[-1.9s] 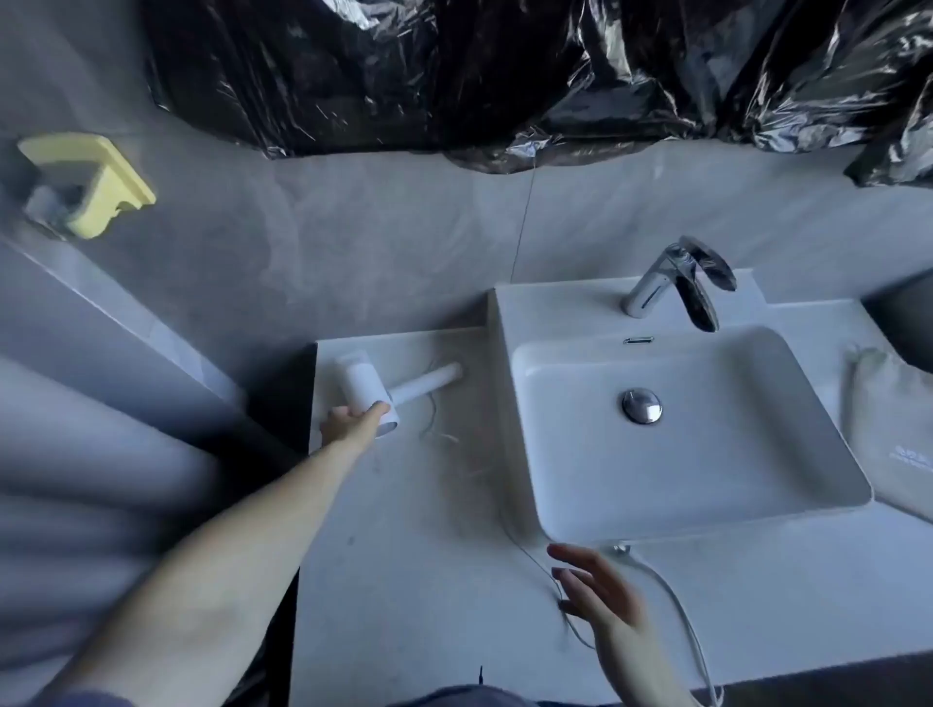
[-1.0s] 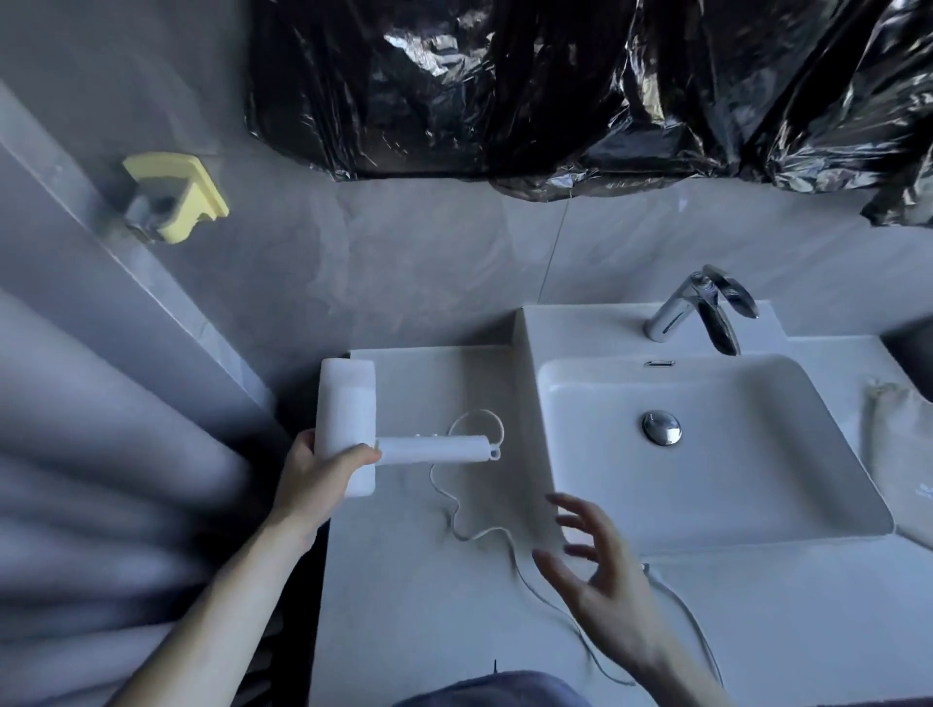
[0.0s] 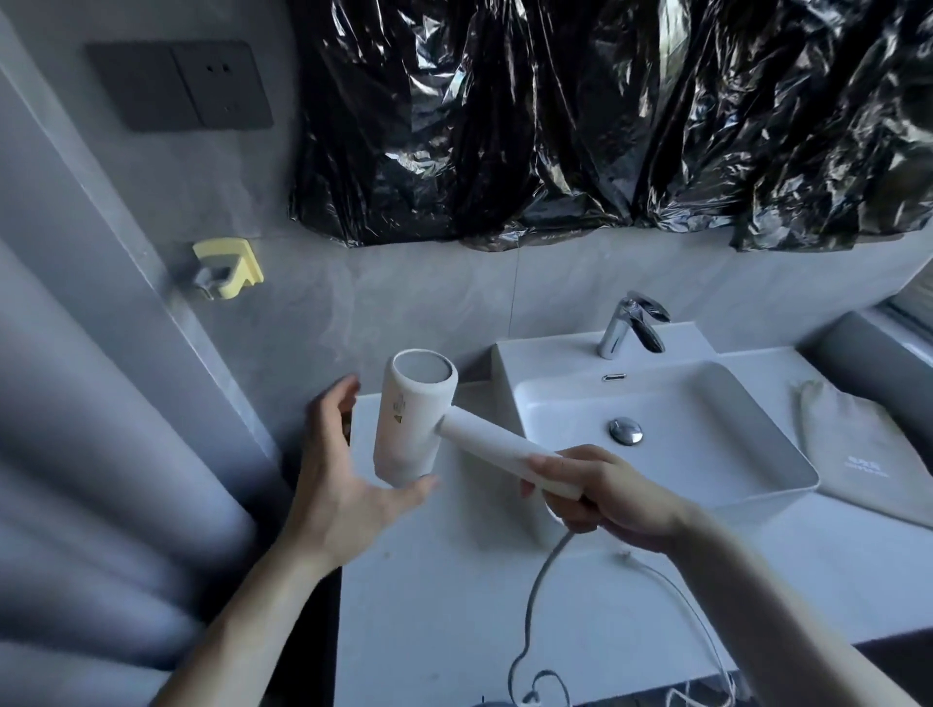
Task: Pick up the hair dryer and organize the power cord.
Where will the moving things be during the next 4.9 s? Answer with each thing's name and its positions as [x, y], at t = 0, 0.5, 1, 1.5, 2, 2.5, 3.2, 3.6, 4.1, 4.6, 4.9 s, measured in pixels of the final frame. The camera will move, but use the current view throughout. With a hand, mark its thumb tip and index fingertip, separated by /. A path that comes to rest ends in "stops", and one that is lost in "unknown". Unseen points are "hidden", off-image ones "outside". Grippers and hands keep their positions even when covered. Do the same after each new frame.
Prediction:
white hair dryer with power cord: [434, 420] [414, 420] [408, 377] [419, 390] [450, 429] [454, 444] [593, 485] [776, 696] outside [781, 688] outside
left hand: [436, 482]/[369, 388] [424, 427]/[422, 415] [417, 362]/[408, 361] [440, 396]/[408, 367] [466, 445]/[444, 401] [463, 465]/[473, 436] [609, 477]/[571, 455] [763, 684]/[716, 616] outside outside/[803, 690] outside/[773, 671]
right hand: [529, 463]/[526, 498] [596, 397]/[591, 433] [522, 421]/[494, 440] [505, 453]/[548, 480] [543, 404]/[575, 431] [585, 391]/[597, 420] [754, 602]/[758, 665] outside outside outside outside

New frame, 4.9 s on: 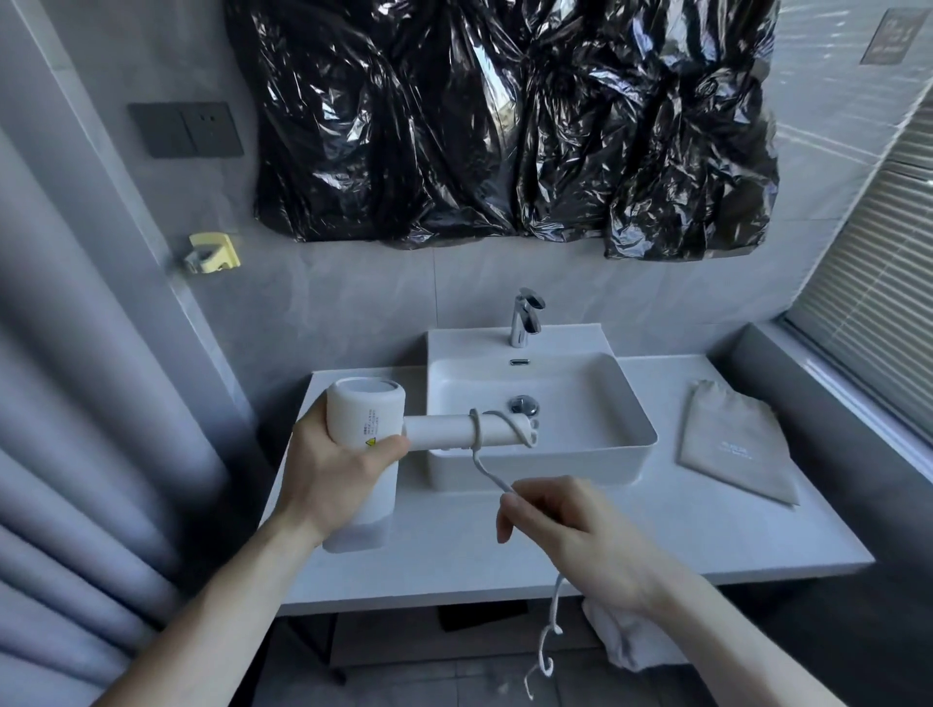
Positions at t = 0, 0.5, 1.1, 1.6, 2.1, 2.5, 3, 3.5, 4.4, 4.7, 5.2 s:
white hair dryer with power cord: [391, 431] [395, 500] [405, 563] [381, 591] [364, 705] outside outside outside outside outside outside
left hand: [405, 437]/[384, 416] [405, 517]/[398, 479] [408, 582]/[410, 562] [387, 597]/[381, 593] [378, 676]/[357, 661] outside outside outside outside outside outside
right hand: [499, 491]/[510, 541] [522, 435]/[531, 476] [484, 543]/[504, 573] [452, 638]/[442, 670] outside outside outside outside outside outside outside

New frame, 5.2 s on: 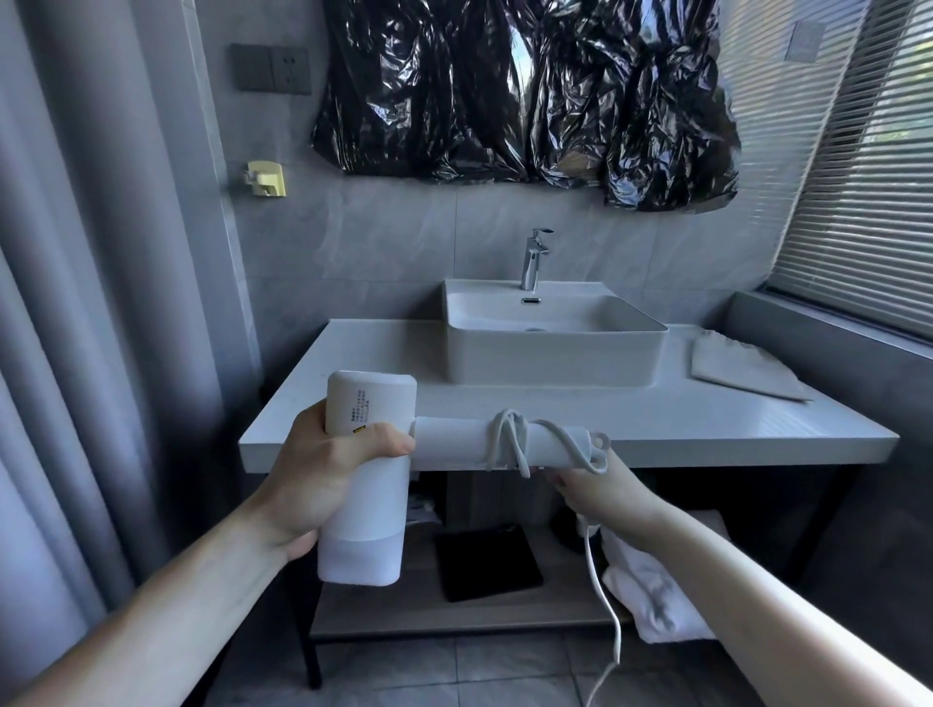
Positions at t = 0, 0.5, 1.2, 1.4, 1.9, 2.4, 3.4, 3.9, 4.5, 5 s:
white hair dryer with power cord: [397, 445] [379, 405] [366, 394] [374, 409] [417, 460] [390, 436] [385, 457] [378, 449] [357, 418] [371, 446]
left hand: [411, 447]/[406, 431] [392, 404]/[390, 396] [382, 387]/[363, 386] [398, 409]/[368, 399] [433, 476]/[420, 447] [400, 437]/[403, 433] [403, 467]/[382, 439] [387, 458]/[378, 450] [370, 413]/[361, 408] [388, 450]/[368, 427]
right hand: [548, 467]/[560, 489] [533, 456]/[535, 507] [508, 465]/[516, 534] [518, 443]/[551, 499] [526, 367]/[554, 401] [505, 441]/[519, 464] [535, 383]/[554, 420] [518, 380]/[531, 418] [489, 485]/[490, 535] [512, 427]/[527, 471]

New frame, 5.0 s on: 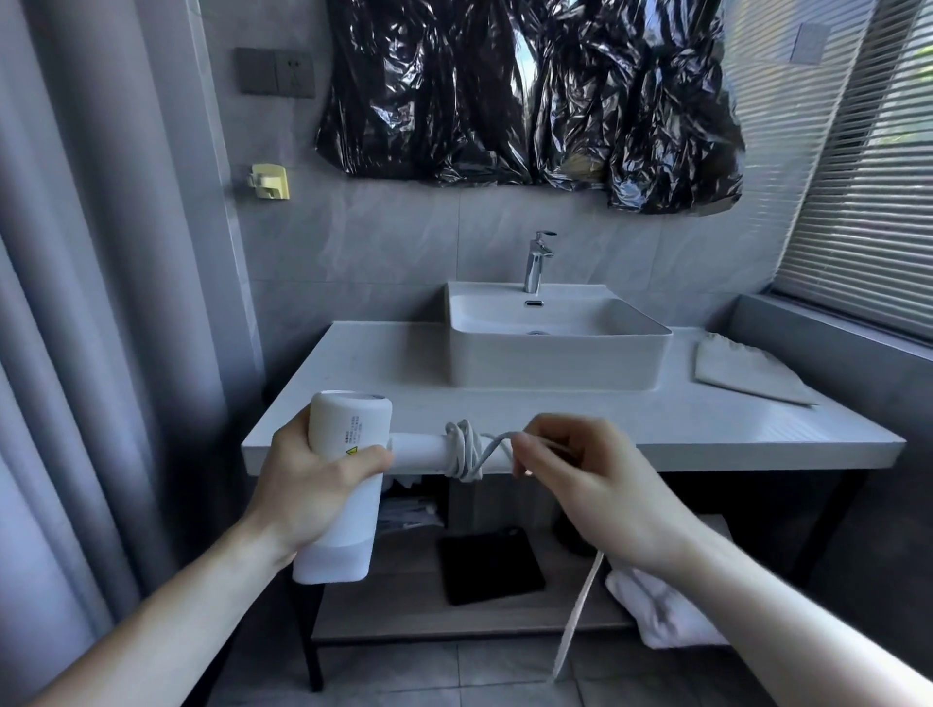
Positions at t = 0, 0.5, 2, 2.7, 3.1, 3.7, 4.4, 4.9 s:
white hair dryer with power cord: [375, 452] [412, 485] [391, 464] [389, 463] [375, 433] [382, 468] [390, 495] [372, 457]
left hand: [391, 455]/[371, 433] [430, 500]/[412, 480] [408, 476]/[382, 440] [399, 480]/[402, 453] [393, 440]/[376, 424] [387, 483]/[368, 443] [402, 513]/[395, 470] [386, 462]/[376, 453]
right hand: [516, 434]/[531, 478] [521, 377]/[540, 391] [515, 466]/[518, 478] [523, 434]/[530, 455] [493, 503]/[478, 546] [516, 478]/[531, 521] [534, 414]/[536, 449] [502, 500]/[483, 534]

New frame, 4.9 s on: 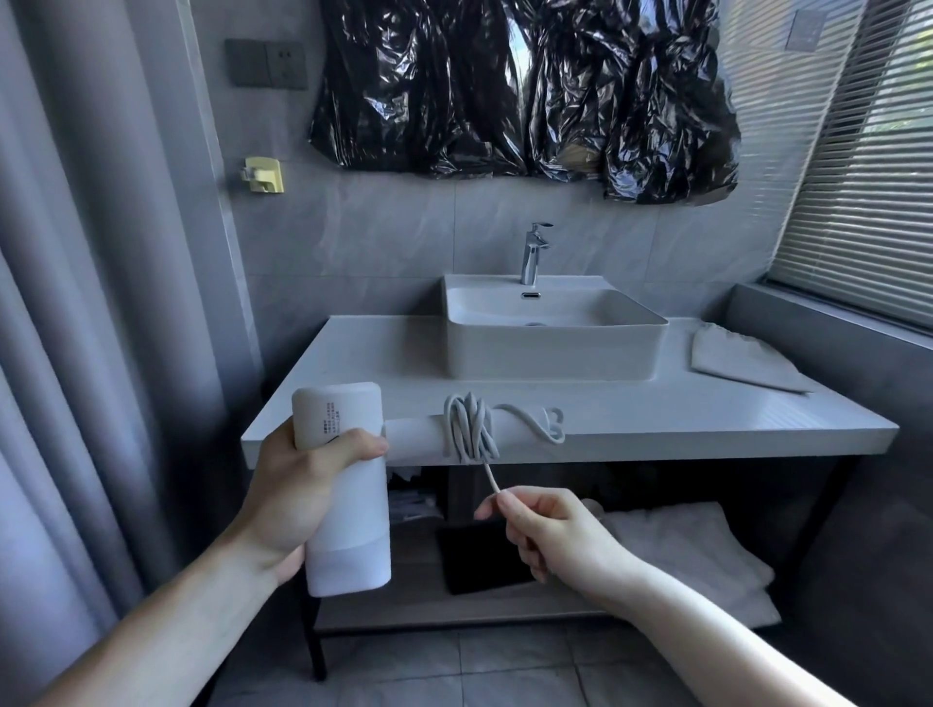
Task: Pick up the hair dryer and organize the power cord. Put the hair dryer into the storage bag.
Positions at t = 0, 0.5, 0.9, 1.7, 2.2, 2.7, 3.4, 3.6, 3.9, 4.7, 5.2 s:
white hair dryer with power cord: [372, 448] [367, 454] [380, 475] [417, 508] [457, 496] [607, 441] [832, 393] [834, 389] [831, 392] [717, 395] [624, 393]
beige drawstring storage bag: [744, 359] [744, 359] [744, 359] [744, 359] [744, 359] [744, 359] [744, 359] [744, 359] [743, 356] [502, 432] [435, 417]
left hand: [385, 451]/[375, 443] [383, 456]/[364, 448] [401, 480]/[379, 462] [438, 512]/[414, 496] [486, 490]/[465, 477] [603, 390]/[598, 409] [725, 409]/[714, 387] [731, 393]/[730, 374] [735, 385]/[726, 381] [481, 406]/[463, 398] [411, 388]/[410, 368]
right hand: [501, 489]/[482, 522] [496, 520]/[483, 517] [490, 489]/[502, 474] [474, 537]/[486, 480] [519, 547]/[526, 505] [656, 496]/[669, 501] [827, 433]/[822, 445] [827, 426]/[822, 438] [825, 428]/[816, 442] [720, 439]/[714, 459] [633, 439]/[637, 456]

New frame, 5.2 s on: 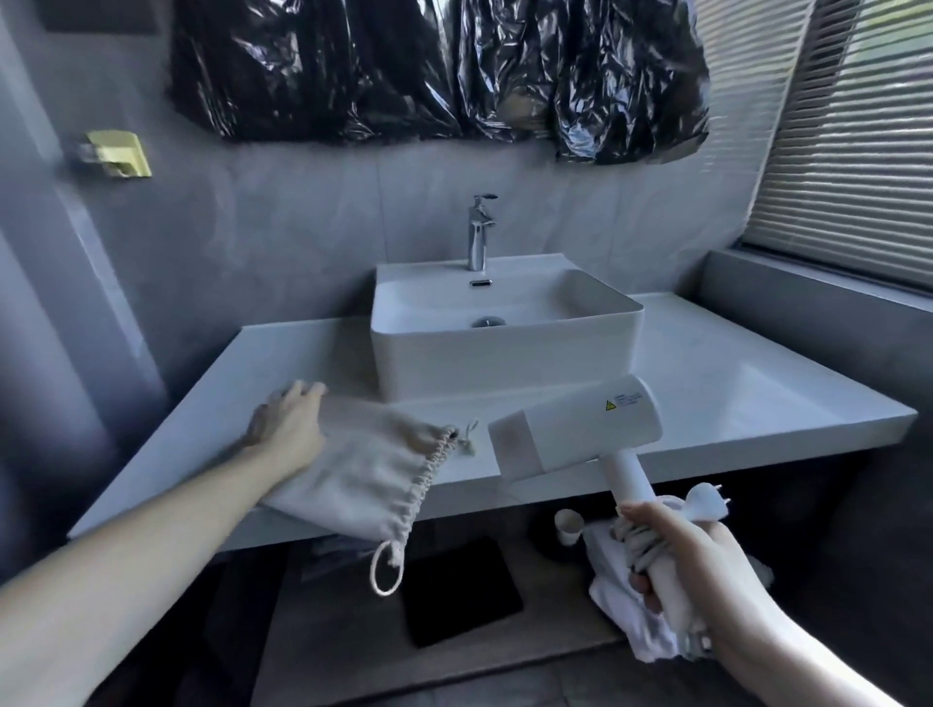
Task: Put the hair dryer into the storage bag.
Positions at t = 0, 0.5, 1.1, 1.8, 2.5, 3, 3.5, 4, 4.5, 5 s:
white hair dryer with power cord: [601, 434] [579, 479] [599, 626] outside outside outside hidden hidden hidden hidden
beige drawstring storage bag: [357, 464] [300, 458] outside outside outside outside outside outside outside outside
left hand: [322, 428]/[322, 399] [410, 485]/[403, 491] outside/[438, 640] outside/[433, 701] outside/[430, 686] outside/[418, 687] outside/[439, 705] outside outside outside/[411, 666]
right hand: [619, 504]/[626, 531] [582, 581]/[599, 586] outside outside outside outside outside outside outside outside

